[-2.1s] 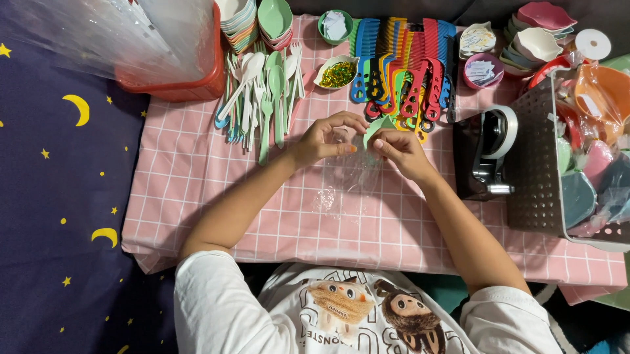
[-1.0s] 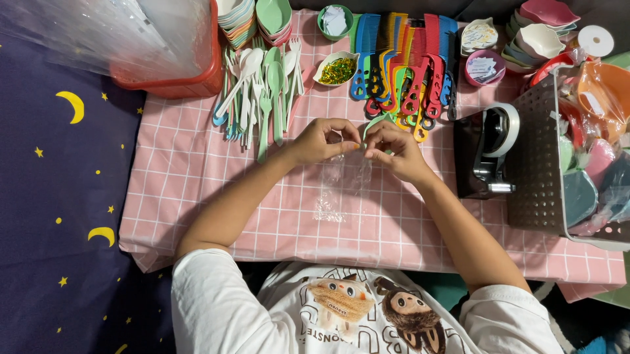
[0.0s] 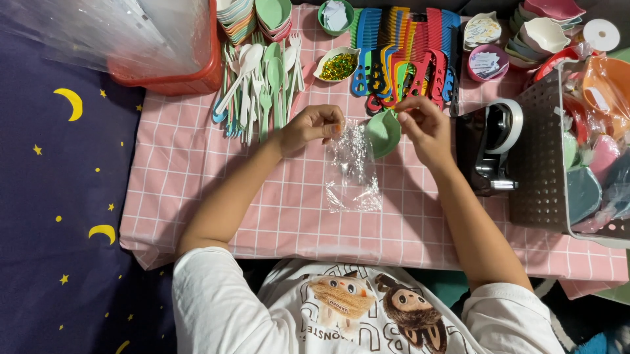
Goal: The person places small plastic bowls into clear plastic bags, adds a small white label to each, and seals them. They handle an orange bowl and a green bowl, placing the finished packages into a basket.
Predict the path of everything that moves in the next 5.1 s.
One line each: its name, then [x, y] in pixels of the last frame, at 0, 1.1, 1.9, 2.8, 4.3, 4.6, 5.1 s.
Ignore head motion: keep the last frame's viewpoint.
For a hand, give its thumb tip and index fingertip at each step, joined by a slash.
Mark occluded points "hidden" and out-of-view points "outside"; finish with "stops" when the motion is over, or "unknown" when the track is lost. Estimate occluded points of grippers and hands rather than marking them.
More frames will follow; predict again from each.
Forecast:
green leaf-shaped bowl: [383, 134] [395, 118] [414, 110] [413, 101] [378, 119] [375, 118] [372, 121]
clear plastic bag: [352, 167] [345, 171] [352, 170] [365, 176] [354, 162] [348, 157] [355, 154]
left hand: [343, 129]/[339, 135] [342, 139]/[345, 139] [348, 139]/[352, 141] [361, 150]/[362, 149] [359, 130]/[353, 125] [357, 125]/[352, 114] [354, 131]/[359, 120]
right hand: [402, 112]/[398, 108] [416, 109]/[421, 103] [427, 98]/[425, 92] [411, 108]/[433, 90] [382, 120]/[393, 89] [374, 138]/[390, 85] [378, 132]/[390, 87]

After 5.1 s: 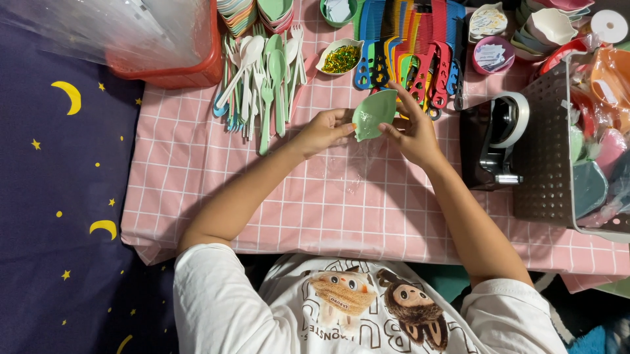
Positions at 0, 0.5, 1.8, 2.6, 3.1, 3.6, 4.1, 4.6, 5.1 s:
green leaf-shaped bowl: [374, 115] [366, 127] [370, 131] [365, 128] [352, 109] [349, 106] [348, 109] stops
clear plastic bag: [356, 149] [348, 148] [361, 147] [353, 141] [346, 124] [347, 123] [345, 127] stops
left hand: [356, 126]/[361, 114] [357, 123]/[363, 109] [361, 126]/[368, 110] [351, 122]/[357, 106] [336, 109]/[339, 93] [333, 101]/[340, 100] [331, 103]/[339, 100] [332, 102]/[339, 102] [330, 105]/[334, 92]
right hand: [380, 126]/[393, 81] [382, 126]/[382, 99] [386, 119]/[387, 102] [383, 119]/[383, 108] [378, 34]/[373, 33] [361, 6]/outside outside [379, 66]/[374, 47] [386, 69]/[379, 56]

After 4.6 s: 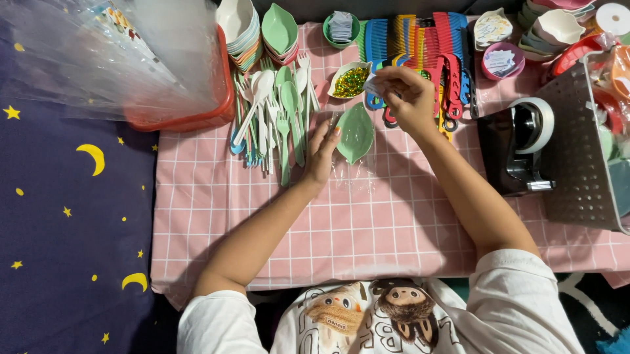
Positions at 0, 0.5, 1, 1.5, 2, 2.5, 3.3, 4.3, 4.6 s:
green leaf-shaped bowl: [354, 133] [351, 133] [354, 134] [354, 137] [353, 135] [353, 136] [353, 129] [365, 122] [366, 128]
clear plastic bag: [353, 148] [349, 149] [352, 147] [355, 147] [355, 148] [354, 146] [353, 134] [366, 118] [366, 123]
small white label: [373, 87] [383, 86] [362, 97] [354, 114] [350, 123] [350, 121] [350, 132] [364, 126] [364, 132]
left hand: [339, 130]/[345, 128] [337, 132]/[339, 118] [341, 138]/[339, 118] [343, 138]/[340, 118] [342, 137]/[338, 116] [342, 138]/[339, 117] [340, 133]/[333, 108] [360, 100]/[359, 81] [361, 102]/[364, 91]
right hand: [382, 90]/[376, 73] [389, 91]/[381, 81] [372, 96]/[371, 91] [363, 108]/[360, 107] [359, 113]/[357, 112] [360, 111]/[360, 114] [370, 104]/[366, 92] [381, 95]/[379, 91] [380, 97]/[382, 99]

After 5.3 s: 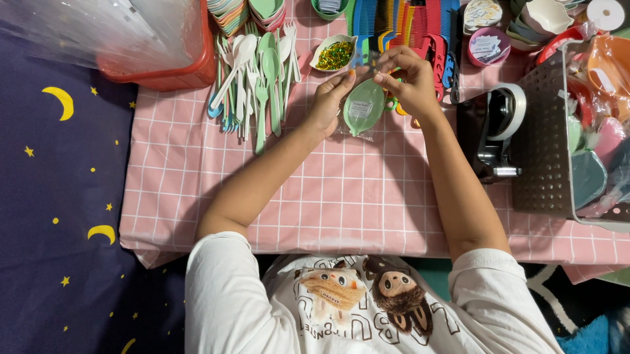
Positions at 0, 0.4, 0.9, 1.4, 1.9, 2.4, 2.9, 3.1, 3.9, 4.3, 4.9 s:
left hand: [354, 74]/[364, 68] [364, 82]/[371, 72] [357, 74]/[365, 63] [361, 77]/[362, 62] [362, 76]/[361, 64] [364, 69]/[360, 63] [360, 66]/[359, 64] [360, 67]/[358, 65] [366, 73]/[360, 72] stops
right hand: [372, 77]/[380, 75] [377, 70]/[392, 70] [384, 62]/[373, 59] [380, 60]/[368, 68] [377, 64]/[375, 79] [371, 71]/[367, 80] [360, 82]/[358, 84] [356, 85]/[358, 88] [370, 75]/[366, 92] [370, 80]/[361, 90] [375, 77]/[370, 92]

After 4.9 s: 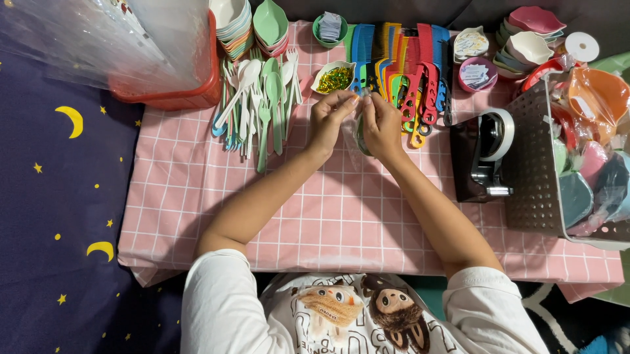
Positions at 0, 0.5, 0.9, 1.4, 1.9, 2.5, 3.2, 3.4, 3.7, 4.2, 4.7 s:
green leaf-shaped bowl: [361, 135] [362, 133] [364, 136] [363, 140] [360, 132] [367, 149] [345, 155] [350, 156] stops
clear plastic bag: [356, 130] [356, 128] [360, 132] [360, 136] [359, 132] [366, 146] [344, 153] [349, 153] stops
small white label: hidden hidden hidden hidden hidden [367, 158] [347, 164] [352, 164] stops
left hand: [359, 97]/[360, 96] [361, 95]/[362, 88] [358, 93]/[358, 90] [357, 95]/[353, 81] [359, 106]/[366, 96] [369, 124]/[367, 123] [339, 130]/[349, 133] [345, 132]/[356, 135] stops
right hand: [368, 100]/[363, 113] [362, 100]/[357, 111] [360, 101]/[359, 116] [354, 103]/[353, 117] [360, 97]/[349, 96] [361, 101]/[356, 112] [359, 77]/[356, 82] [359, 79]/[358, 75] [360, 76]/[357, 80] [360, 71]/[359, 74] [371, 71]/[369, 69]

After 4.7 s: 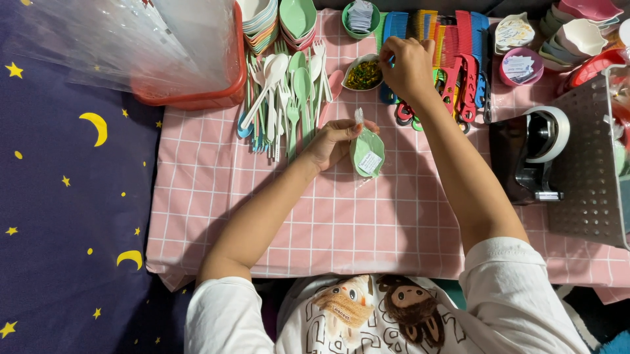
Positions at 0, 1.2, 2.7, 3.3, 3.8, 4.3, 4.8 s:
green leaf-shaped bowl: [367, 153] [374, 164] [372, 167] [364, 158] [368, 154] [374, 160] [375, 160]
clear plastic bag: [366, 150] [372, 160] [372, 164] [365, 156] [368, 153] [374, 158] [375, 158]
gold twist tie: [380, 61] [380, 126] [372, 142] [373, 132] [374, 131] [378, 136] [379, 134]
left hand: [362, 128]/[373, 130] [368, 139]/[376, 135] [375, 147]/[370, 113] [374, 136]/[368, 117] [370, 137]/[370, 130] [377, 146]/[379, 137] [373, 144]/[380, 138]
right hand: [386, 62]/[383, 59] [383, 130]/[388, 115] [374, 148]/[376, 135] [374, 138]/[377, 136] [375, 136]/[379, 136] [380, 133]/[383, 134] [380, 132]/[384, 131]

